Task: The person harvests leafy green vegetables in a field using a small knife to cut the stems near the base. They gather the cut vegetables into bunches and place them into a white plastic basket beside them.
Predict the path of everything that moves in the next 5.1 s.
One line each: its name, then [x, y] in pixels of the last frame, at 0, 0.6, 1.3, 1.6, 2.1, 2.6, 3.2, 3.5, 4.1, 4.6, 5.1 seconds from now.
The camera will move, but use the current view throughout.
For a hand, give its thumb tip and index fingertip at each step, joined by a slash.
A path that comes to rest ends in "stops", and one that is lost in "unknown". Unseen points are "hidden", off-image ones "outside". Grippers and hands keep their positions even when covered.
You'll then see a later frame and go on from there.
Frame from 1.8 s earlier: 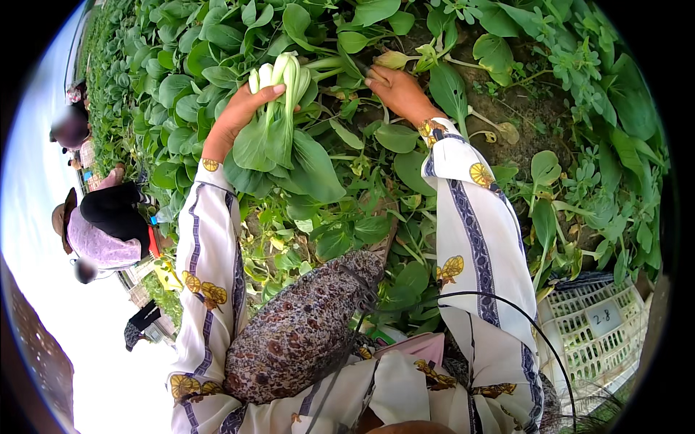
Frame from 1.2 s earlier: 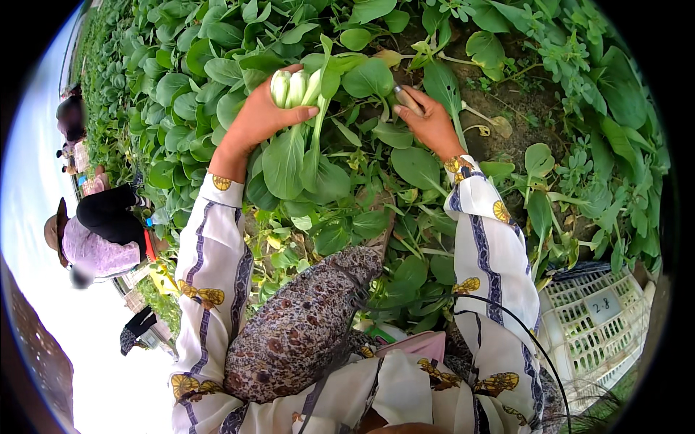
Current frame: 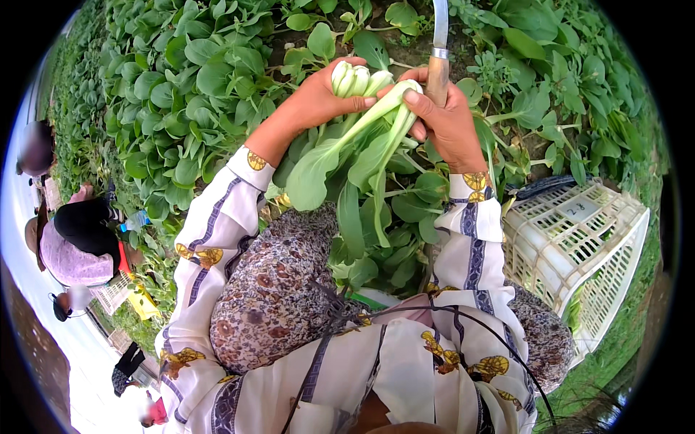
curved knife with wooden handle: [440, 51] [386, 78] [412, 44] [533, 187] [564, 265] [502, 239] [537, 255] [637, 276] [619, 252] [596, 243] [599, 266]
bunch of bok choy: [347, 117] [361, 157] [362, 171] [400, 243] [442, 307] [419, 274] [449, 300] [540, 313] [580, 317] [561, 286] [559, 270]
left hand: [372, 100]/[365, 65] [377, 129]/[365, 103] [405, 137]/[394, 59] [454, 247]/[480, 134] [473, 310]/[505, 221] [443, 237]/[455, 208] [483, 295]/[531, 222] [588, 317]/[603, 235] [622, 281]/[625, 220] [599, 266]/[601, 219] [596, 295]/[602, 236]
right hand: [408, 93]/[405, 85] [379, 107]/[391, 93] [420, 113]/[430, 86] [506, 261]/[503, 208] [525, 306]/[543, 258] [487, 274]/[494, 253] [550, 284]/[543, 232] [525, 349]/[597, 283] [587, 316]/[594, 318] [570, 279]/[578, 292] [564, 268]/[581, 266]

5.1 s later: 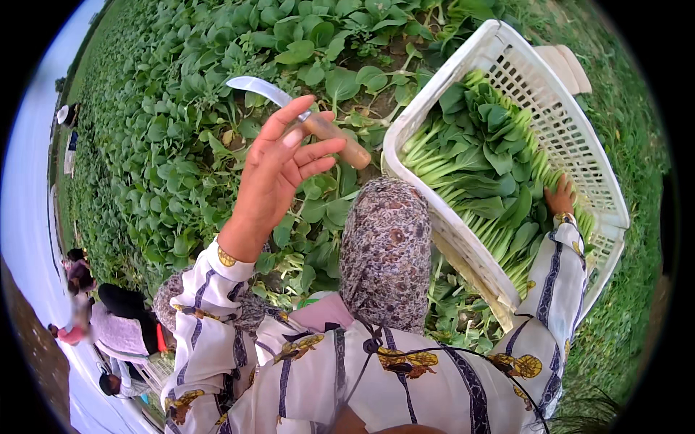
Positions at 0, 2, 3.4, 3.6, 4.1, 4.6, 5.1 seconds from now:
curved knife with wooden handle: [304, 116] hidden [369, 91] [360, 88] [339, 77] [340, 81] [345, 75]
bunch of bok choy: hidden [333, 59] [345, 47] [318, 48] [311, 60] [310, 61] [301, 74]
left hand: [291, 132]/[306, 101] [314, 107]/[329, 98] [347, 77]/[350, 75] [317, 72]/[319, 71] [306, 77]/[309, 74] [303, 71]/[308, 70] [300, 85]/[306, 79]
right hand: [545, 189]/[562, 171] [336, 171]/[335, 171] [363, 98]/[367, 97] [351, 101]/[359, 97] [337, 89]/[346, 80] [336, 93]/[346, 82] [335, 87]/[339, 86]

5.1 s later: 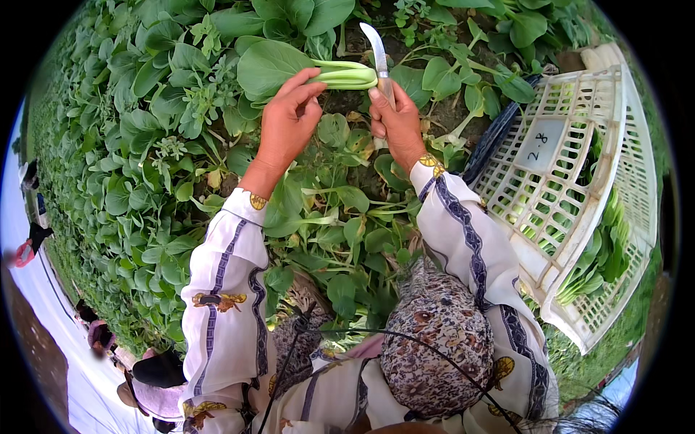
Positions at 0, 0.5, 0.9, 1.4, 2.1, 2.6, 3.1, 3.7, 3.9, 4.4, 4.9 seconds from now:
curved knife with wooden handle: [382, 75] [352, 118] [332, 81] [339, 65] [321, 55] [329, 72] [339, 124] [311, 165] [302, 172] [283, 138] [267, 111]
bunch of bok choy: [304, 75] [316, 182] [248, 130] [231, 80] [235, 92] [244, 179] [285, 233] [299, 238] [310, 241] [207, 160] [203, 127]
left hand: [313, 100]/[322, 88] [341, 167]/[338, 126] [277, 90]/[273, 67] [283, 72]/[281, 56] [279, 77]/[275, 61] [296, 170]/[290, 142] [313, 226]/[306, 207] [307, 212]/[304, 180] [316, 216]/[316, 198] [251, 147]/[241, 116] [214, 122]/[195, 99]
right hand: [372, 97]/[372, 90] [348, 153]/[352, 148] [338, 102]/[340, 94] [338, 84]/[340, 78] [324, 73]/[328, 66] [338, 92]/[343, 98] [341, 148]/[348, 157] [317, 200]/[316, 192] [311, 187]/[311, 188] [289, 124]/[298, 130] [277, 126]/[279, 113]

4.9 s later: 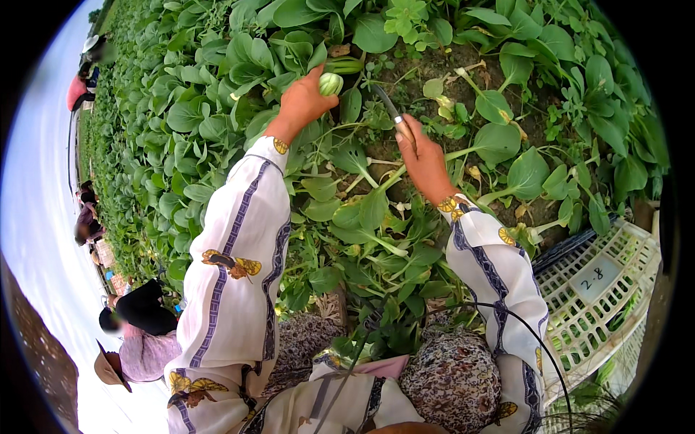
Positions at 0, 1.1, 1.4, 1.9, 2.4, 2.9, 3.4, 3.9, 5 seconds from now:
curved knife with wooden handle: [396, 117] [387, 88] [382, 80] [403, 99] [432, 184] [445, 265] [443, 268] [447, 257] [530, 222]
bunch of bok choy: [315, 92] [323, 103] [322, 107] [319, 139] [340, 250] [377, 318] [379, 306] [388, 296] [411, 318]
left hand: [336, 96]/[325, 60] [339, 105]/[326, 72] [336, 106]/[324, 75] [336, 138]/[327, 98] [356, 255]/[359, 208] [396, 318]/[393, 269] [403, 311]/[397, 257] [409, 300]/[397, 259] [425, 324]/[424, 287]
right hand: [400, 137]/[405, 125] [388, 99]/[392, 88] [382, 93]/[387, 80] [401, 115]/[406, 103] [433, 212]/[429, 209] [436, 294]/[438, 278] [441, 296]/[443, 282] [439, 286]/[448, 265] [507, 241]/[502, 232]

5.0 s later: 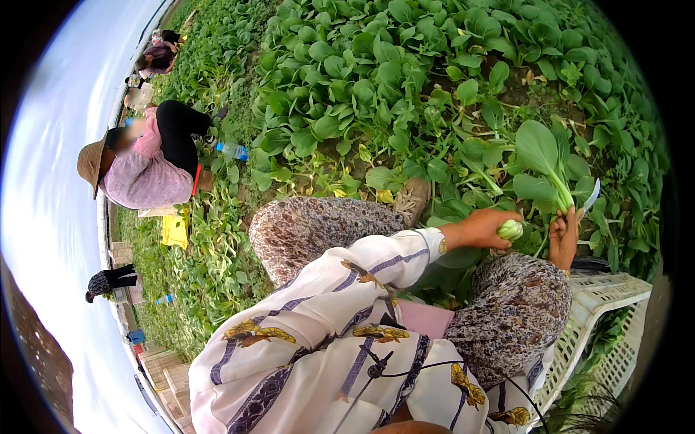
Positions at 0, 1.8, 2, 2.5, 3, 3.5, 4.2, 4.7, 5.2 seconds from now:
curved knife with wooden handle: [587, 203] [511, 182] [507, 192] [529, 214] [527, 214] [522, 211] [521, 137] [640, 211] [557, 192]
bunch of bok choy: [494, 237] [469, 232] [464, 232] [468, 225] [469, 228] [470, 237] [503, 194] [619, 327] [573, 358]
left hand: [505, 245]/[517, 213] [501, 224]/[506, 205] [494, 227]/[500, 215] [494, 207]/[497, 193] [496, 205]/[498, 196] [499, 222]/[504, 210] [539, 164]/[538, 153] [655, 215]/[644, 195] [570, 190]/[563, 180]
right hand: [572, 210]/[568, 207] [515, 223]/[510, 204] [525, 216]/[522, 203] [528, 230]/[539, 205] [527, 235]/[536, 209] [528, 232]/[536, 204] [561, 184]/[564, 164] [621, 329]/[649, 312] [581, 350]/[592, 365]

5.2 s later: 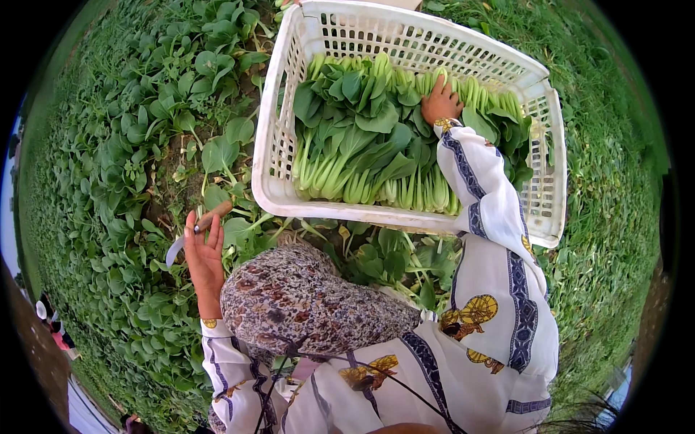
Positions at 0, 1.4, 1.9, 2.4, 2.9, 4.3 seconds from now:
curved knife with wooden handle: [195, 229] [196, 256] [168, 276] [224, 279] [205, 274] [196, 284]
left hand: [183, 227]/[193, 211] [189, 257]/[188, 243] [166, 352]/[162, 341] [208, 286]/[209, 284] [185, 283]/[184, 282] [189, 309]/[188, 306]
right hand: [422, 98]/[442, 75] [222, 146]/[208, 132] [173, 280]/[180, 270] [224, 277]/[224, 272] [203, 280]/[203, 274] [199, 286]/[198, 281]

